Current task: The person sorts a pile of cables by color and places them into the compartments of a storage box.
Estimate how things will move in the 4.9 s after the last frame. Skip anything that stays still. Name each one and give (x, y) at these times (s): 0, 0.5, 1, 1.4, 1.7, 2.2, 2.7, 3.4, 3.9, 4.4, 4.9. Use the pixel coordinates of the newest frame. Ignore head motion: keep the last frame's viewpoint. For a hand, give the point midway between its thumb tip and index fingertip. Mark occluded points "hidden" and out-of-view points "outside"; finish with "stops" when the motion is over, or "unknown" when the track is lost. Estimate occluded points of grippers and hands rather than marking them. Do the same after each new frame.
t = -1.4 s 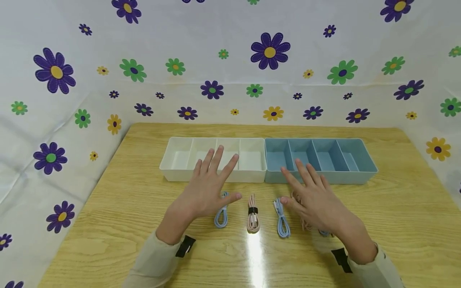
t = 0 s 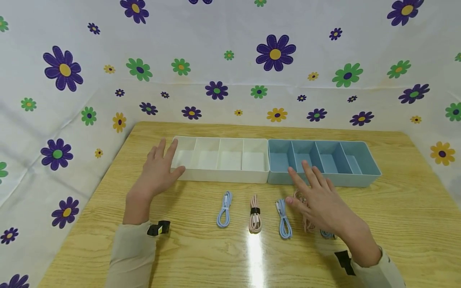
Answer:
blue coiled cable with black strap: (327, 230) (327, 230) (327, 230) (327, 230) (327, 230) (327, 230) (327, 230) (327, 230) (327, 230) (327, 221) (329, 221)

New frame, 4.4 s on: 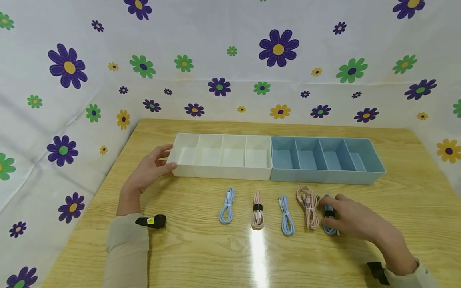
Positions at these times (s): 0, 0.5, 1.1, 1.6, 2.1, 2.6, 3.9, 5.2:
blue coiled cable with black strap: (330, 215) (332, 215) (336, 216) (336, 213) (333, 206) (332, 203) (312, 179) (290, 175)
right hand: (305, 212) (307, 212) (310, 210) (311, 206) (310, 202) (308, 198) (292, 171) (277, 165)

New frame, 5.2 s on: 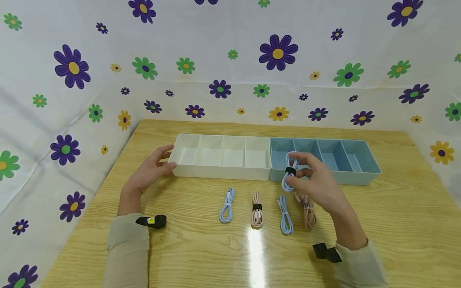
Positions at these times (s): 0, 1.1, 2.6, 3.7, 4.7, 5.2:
blue coiled cable with black strap: (290, 171) (275, 170) (267, 161) (259, 154) (255, 151) (253, 150)
right hand: (276, 166) (263, 163) (254, 154) (248, 147) stops

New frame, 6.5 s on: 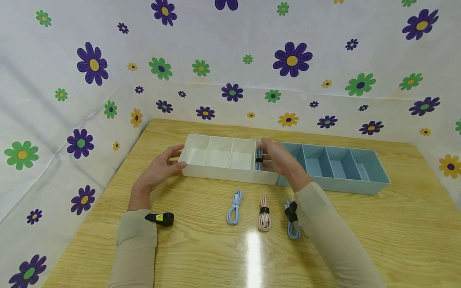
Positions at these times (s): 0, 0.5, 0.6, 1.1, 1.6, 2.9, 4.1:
right hand: (250, 143) (252, 143) (253, 142) (255, 138) (261, 138) (280, 165) (277, 183)

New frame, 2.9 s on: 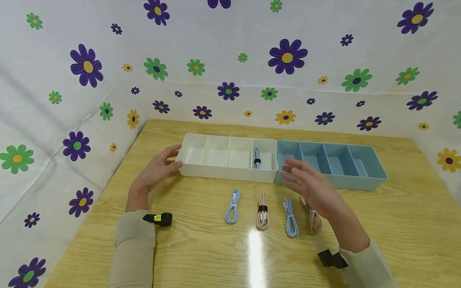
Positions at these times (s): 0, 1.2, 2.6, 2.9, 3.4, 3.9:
right hand: (277, 163) (274, 181) (272, 209) (271, 211) (269, 213) (269, 215)

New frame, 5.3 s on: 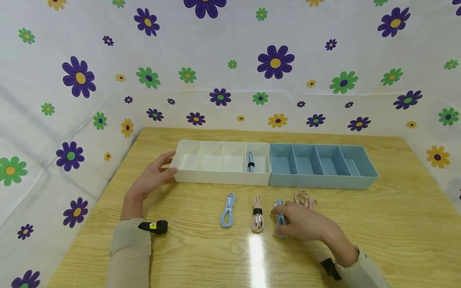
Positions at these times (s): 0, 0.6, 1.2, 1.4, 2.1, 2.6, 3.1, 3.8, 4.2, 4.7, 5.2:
blue coiled cable with white tie: (280, 218) (280, 218) (278, 216) (278, 216) (277, 211) (277, 208) (281, 203) (280, 202) (280, 199) (279, 198) (275, 196)
right hand: (262, 218) (263, 218) (263, 216) (265, 213) (265, 207) (265, 206) (270, 200) (268, 197) (269, 197) (269, 192) (265, 193)

